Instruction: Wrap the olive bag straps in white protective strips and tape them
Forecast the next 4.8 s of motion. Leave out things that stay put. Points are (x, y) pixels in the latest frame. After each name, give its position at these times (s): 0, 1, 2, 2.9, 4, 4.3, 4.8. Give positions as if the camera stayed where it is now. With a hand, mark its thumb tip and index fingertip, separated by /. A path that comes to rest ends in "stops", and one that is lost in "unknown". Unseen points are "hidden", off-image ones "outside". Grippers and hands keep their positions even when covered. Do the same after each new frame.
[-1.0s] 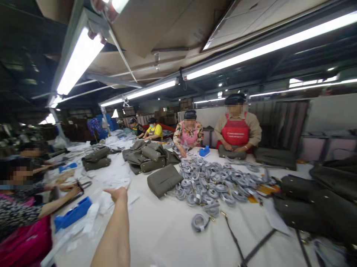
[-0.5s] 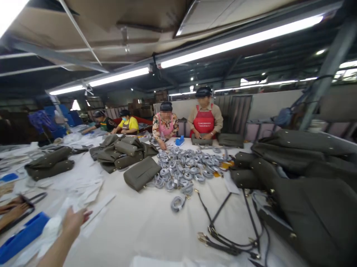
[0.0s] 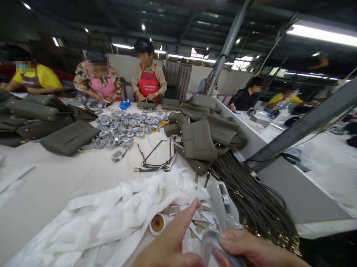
olive strap wrapped in white sleeve: (215, 245) (92, 211) outside hidden hidden outside outside
left hand: outside/(195, 206) outside unknown

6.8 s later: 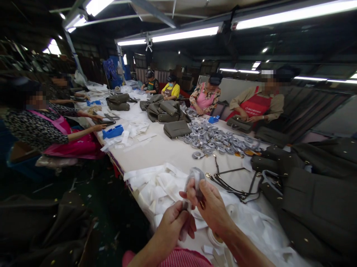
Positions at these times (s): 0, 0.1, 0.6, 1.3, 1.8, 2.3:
olive strap wrapped in white sleeve: (193, 187) (193, 189) (191, 232) (200, 245) (208, 244) (195, 242)
left hand: (192, 206)/(192, 212) (192, 205)/(194, 214) (195, 231)/(196, 232) (202, 233)/(203, 237) (201, 230)/(201, 199) (187, 239)/(204, 207)
right hand: (197, 181)/(188, 191) (195, 183)/(186, 191) (173, 248)/(169, 249) (181, 265)/(179, 252) (201, 254)/(196, 250) (197, 237)/(194, 223)

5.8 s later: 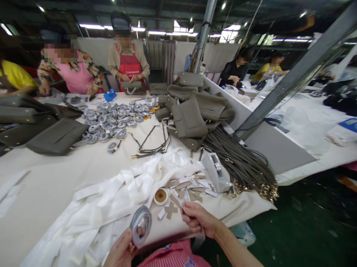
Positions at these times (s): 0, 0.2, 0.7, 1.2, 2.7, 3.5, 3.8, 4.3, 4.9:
olive strap wrapped in white sleeve: (141, 225) (142, 218) (148, 207) (153, 209) (174, 204) (178, 206) (179, 207) (174, 205) (172, 213)
small brown and white paper band: (176, 202) (167, 227) (161, 217) hidden (160, 199) (166, 201) (168, 208) (170, 212) (173, 216)
left hand: (136, 224)/(143, 225) (136, 219)/(143, 222) (141, 217)/(147, 211) (147, 220)/(153, 215) (172, 218)/(169, 203) (172, 222)/(175, 215) (174, 221)/(176, 210) (170, 219)/(175, 210) (167, 223)/(165, 207)
right hand: (183, 207)/(185, 214) (172, 235)/(171, 240) (161, 224)/(163, 233) (157, 218)/(156, 231) unknown

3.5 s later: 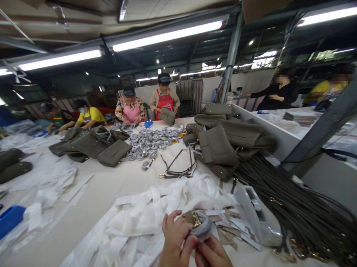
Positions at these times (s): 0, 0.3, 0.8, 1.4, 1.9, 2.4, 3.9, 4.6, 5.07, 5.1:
olive strap wrapped in white sleeve: (200, 225) (199, 225) (194, 219) (192, 229) (183, 227) (182, 250) (191, 246) outside stops
small brown and white paper band: (189, 217) (190, 223) (191, 226) (194, 231) (186, 231) hidden (194, 241) outside outside outside
left hand: (193, 237)/(196, 233) (194, 236)/(197, 227) (191, 231)/(196, 225) (188, 237)/(187, 221) (181, 229)/(179, 237) (184, 252)/(191, 259) (185, 244)/(188, 253) outside outside outside
right hand: (195, 239)/(186, 236) (197, 244)/(188, 235) (198, 231)/(186, 236) (202, 231)/(210, 260) (191, 244)/(184, 238) outside (206, 254)/(202, 238) (196, 266)/outside outside outside

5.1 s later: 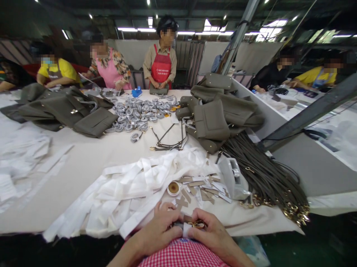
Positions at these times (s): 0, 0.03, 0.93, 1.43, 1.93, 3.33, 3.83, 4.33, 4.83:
olive strap wrapped in white sleeve: (189, 228) (189, 228) (182, 231) (184, 232) (188, 234) (189, 224) (192, 235) (191, 237) (187, 234)
small brown and white paper band: (187, 227) (187, 227) (184, 231) (183, 231) (186, 232) (184, 225) (188, 232) (188, 235) (187, 231)
left hand: (181, 232)/(186, 232) (181, 233)/(185, 233) (181, 231)/(184, 238) (180, 232)/(185, 238) (182, 234)/(181, 240) (185, 227)/(190, 234) (187, 238)/(188, 247) (184, 240)/(183, 246) (177, 240)/(178, 243)
right hand: (189, 233)/(194, 230) (189, 233)/(194, 230) (185, 219)/(185, 228) (186, 222)/(184, 225) (189, 226)/(190, 237) (194, 230)/(185, 216) (187, 244)/(189, 235) (188, 244)/(190, 238) (189, 238)/(191, 232)

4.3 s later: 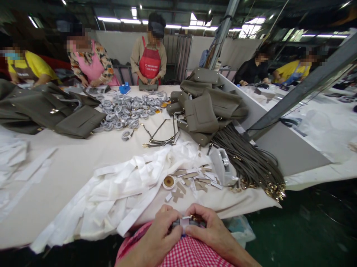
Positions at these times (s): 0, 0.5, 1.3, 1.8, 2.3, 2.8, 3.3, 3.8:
olive strap wrapped in white sleeve: (187, 223) (184, 221) (181, 219) (179, 225) (177, 224) (178, 222) (176, 224) (174, 225)
small brown and white paper band: (185, 222) (184, 219) hidden hidden (179, 225) (178, 222) (176, 220) (177, 229)
right hand: (185, 230)/(187, 224) (186, 224)/(188, 219) (185, 220)/(183, 227) (186, 223)/(180, 231) (182, 225)/(180, 222) (181, 217)/(178, 223) (181, 218)/(172, 223) (181, 231)/(174, 228)

